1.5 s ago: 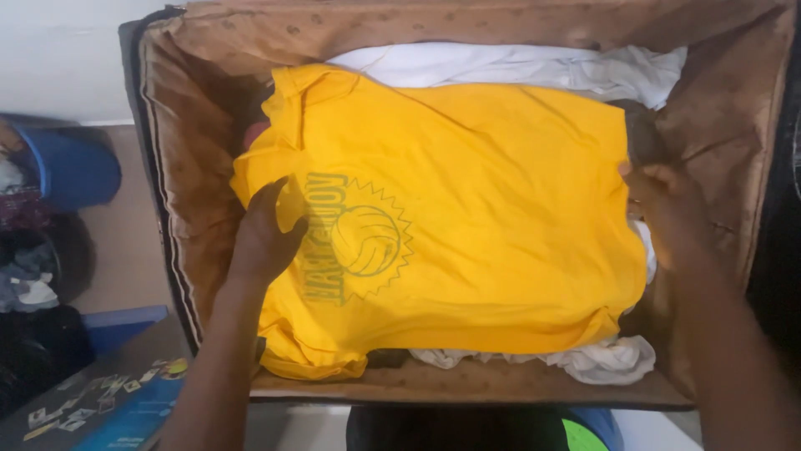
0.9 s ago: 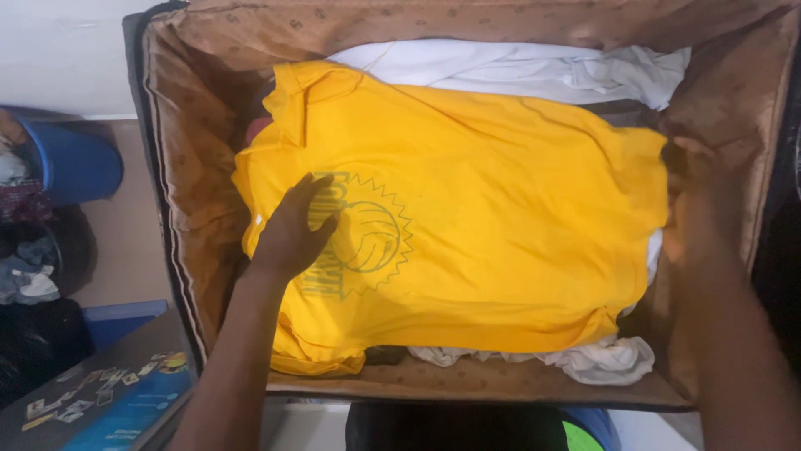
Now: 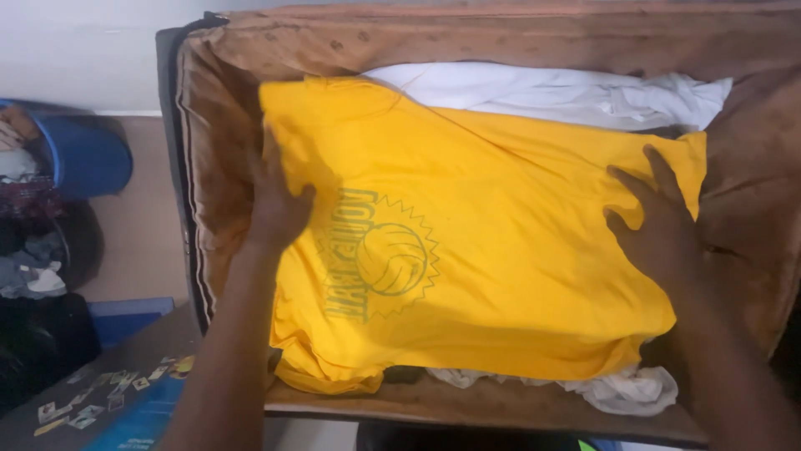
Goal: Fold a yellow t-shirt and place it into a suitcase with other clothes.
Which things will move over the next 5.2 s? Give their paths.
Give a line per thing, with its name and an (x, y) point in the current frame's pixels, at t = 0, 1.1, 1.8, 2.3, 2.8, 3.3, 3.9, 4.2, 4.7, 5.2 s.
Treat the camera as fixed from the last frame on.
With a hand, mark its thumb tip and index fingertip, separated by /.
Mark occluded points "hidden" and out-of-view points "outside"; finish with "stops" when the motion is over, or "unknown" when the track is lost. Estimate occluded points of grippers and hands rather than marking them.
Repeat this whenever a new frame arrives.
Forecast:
yellow t-shirt: (473, 241) (465, 246) (460, 285) (464, 286) (466, 293) (469, 282) (465, 290) (466, 290) (452, 289) (461, 274)
left hand: (310, 195)/(289, 143) (316, 151)/(316, 112) (278, 276)/(303, 231) (288, 310)/(295, 266) (256, 195)/(257, 177) (253, 257)/(263, 224) (261, 284)/(268, 253) (256, 220)/(271, 181) (251, 202)/(260, 189) (238, 188)/(234, 163)
right hand: (604, 217)/(610, 172) (662, 166)/(677, 149) (673, 247)/(695, 241) (678, 275)/(676, 264) (690, 259)/(695, 236) (702, 254)/(705, 247) (682, 294)/(667, 293) (673, 246)/(690, 212) (658, 258)/(670, 243) (703, 210)/(715, 221)

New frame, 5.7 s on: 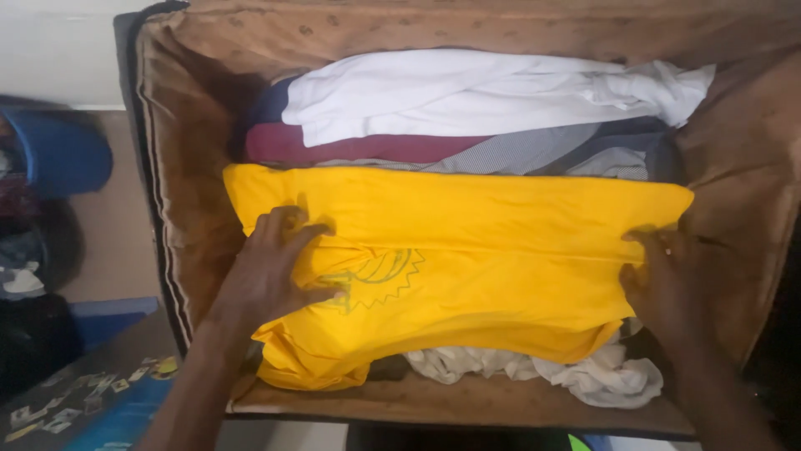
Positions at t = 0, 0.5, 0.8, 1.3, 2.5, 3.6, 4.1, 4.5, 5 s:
yellow t-shirt: (451, 259) (458, 261) (461, 254) (455, 246) (459, 253) (467, 242) (475, 252) (474, 252) (454, 233)
left hand: (340, 289)/(325, 225) (305, 271)/(308, 242) (293, 273)/(294, 238) (287, 276)/(299, 233) (275, 250)/(256, 220) (280, 328)/(280, 307) (298, 327)/(258, 291) (269, 327)/(291, 315) (224, 250)/(251, 238)
right hand: (628, 273)/(631, 239) (627, 259)/(630, 238) (490, 265)/(492, 243) (357, 264)/(349, 239) (563, 263)/(572, 233) (598, 351)/(609, 335) (610, 345)/(622, 331) (618, 341)/(617, 327) (669, 282)/(677, 270)

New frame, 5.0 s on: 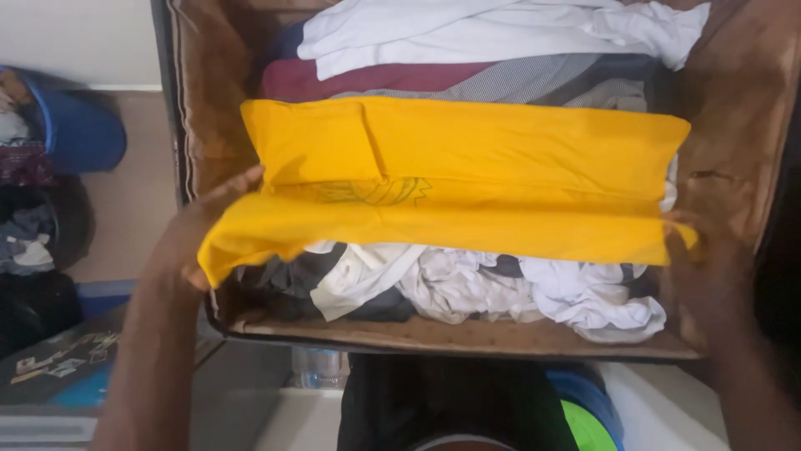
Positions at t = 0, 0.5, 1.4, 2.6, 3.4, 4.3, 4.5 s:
yellow t-shirt: (461, 178) (474, 164) (466, 179) (474, 170) (477, 175) (482, 167) (486, 168)
left hand: (239, 183)/(265, 179) (271, 186)/(253, 149) (348, 186)/(340, 127) (285, 214)/(262, 179) (248, 206)/(250, 200) (293, 130)/(270, 101) (295, 128)/(282, 101)
right hand: (667, 234)/(674, 222) (651, 212)/(682, 173) (653, 221)/(659, 201) (656, 240)/(650, 232) (690, 264)/(703, 247) (429, 195)/(420, 180) (407, 173)/(398, 162)

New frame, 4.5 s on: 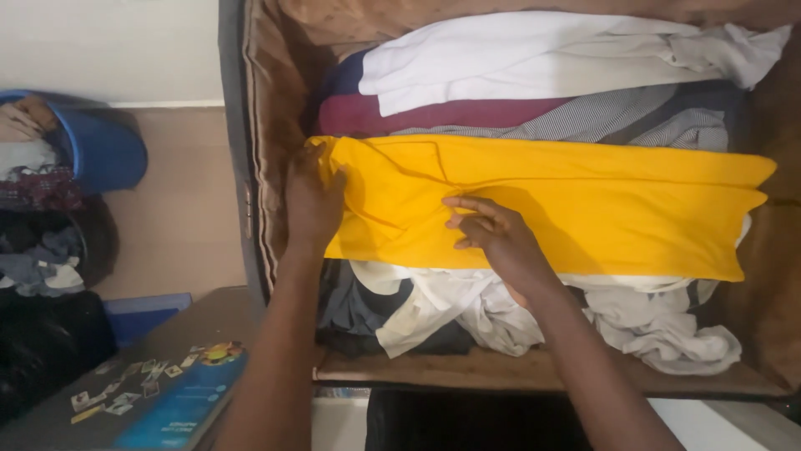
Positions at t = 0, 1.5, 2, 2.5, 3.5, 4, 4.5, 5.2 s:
yellow t-shirt: (536, 208) (529, 211) (534, 216) (527, 221) (521, 213) (505, 209) (518, 214) (515, 217)
left hand: (337, 170)/(323, 143) (331, 171)/(326, 144) (330, 222)/(325, 175) (362, 259)/(380, 196) (545, 258)/(570, 208) (416, 235)/(399, 213) (314, 247)/(310, 235) (290, 249)/(283, 247)
right hand: (461, 221)/(448, 206) (452, 234)/(450, 215) (519, 237)/(520, 209) (686, 253)/(724, 228) (705, 247)/(711, 222) (710, 246)/(716, 230) (718, 252)/(727, 251) (713, 258)/(727, 235)

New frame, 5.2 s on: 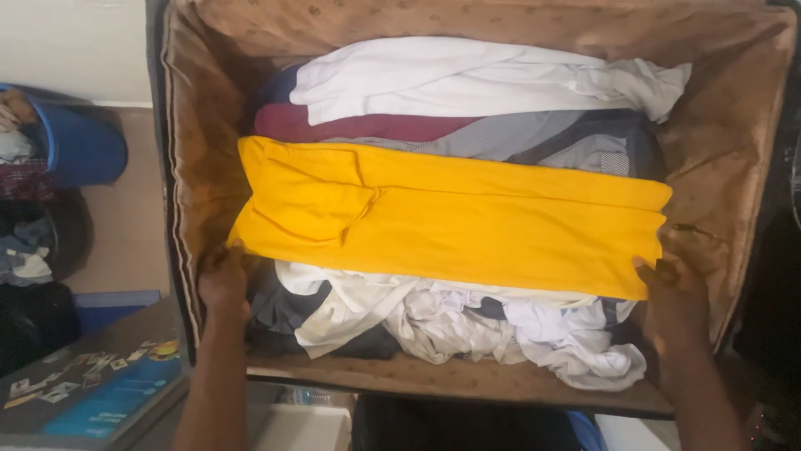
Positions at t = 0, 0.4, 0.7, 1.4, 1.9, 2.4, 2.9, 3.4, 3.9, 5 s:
yellow t-shirt: (451, 218) (449, 217) (451, 215) (449, 207) (424, 203) (408, 205) (414, 206) (421, 206) (433, 209) (406, 210)
left hand: (233, 245)/(230, 243) (276, 232)/(229, 200) (439, 226)/(442, 185) (577, 224)/(573, 198) (553, 219)/(545, 204) (545, 230)/(510, 195) (536, 253)/(520, 198) (522, 263)/(520, 214) (500, 267)/(504, 231) (496, 268)/(493, 243)
right hand: (638, 263)/(653, 240) (634, 263)/(638, 256) (630, 267)/(657, 231) (623, 268)/(637, 196) (577, 274)/(594, 219) (592, 248)/(582, 222) (568, 240)/(574, 223) (573, 234)/(556, 232) (603, 241)/(598, 242) (556, 252)/(546, 234)

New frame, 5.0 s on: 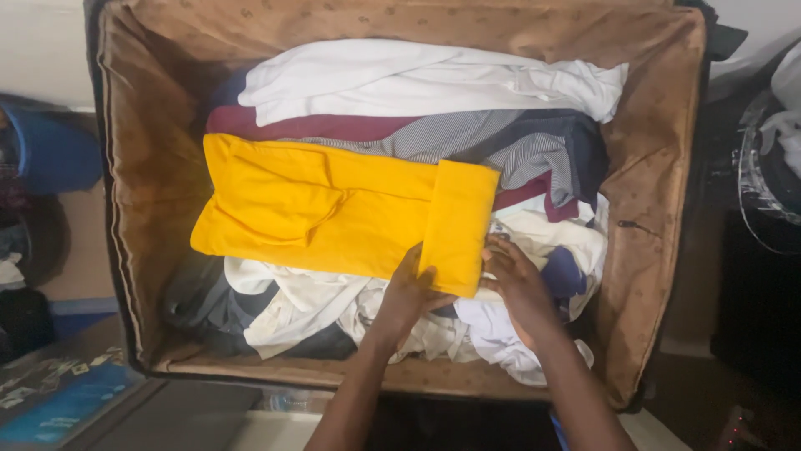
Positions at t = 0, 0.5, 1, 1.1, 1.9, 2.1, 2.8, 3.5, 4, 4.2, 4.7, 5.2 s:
yellow t-shirt: (347, 213) (356, 211) (405, 214) (401, 215) (396, 212) (391, 211) (404, 218) (387, 213) (398, 216) stops
left hand: (433, 270)/(435, 246) (361, 251)/(367, 235) (261, 243)/(248, 227) (264, 245)/(253, 230) (255, 248)/(250, 236) (252, 238)/(252, 231) (303, 255)/(315, 225) (475, 309)/(481, 261) (475, 291)/(472, 277) (465, 289)/(462, 278) (480, 297)/(478, 283) (487, 295)/(486, 278)
right hand: (488, 255)/(484, 238) (484, 247)/(490, 234) (527, 249)/(551, 241) (512, 241)/(540, 230) (343, 175)/(344, 162) (337, 177)/(341, 156) (548, 265)/(565, 254) (500, 249)/(526, 218) (525, 262)/(551, 229) (526, 269)/(558, 231) (520, 303)/(527, 290) (531, 301)/(535, 293)

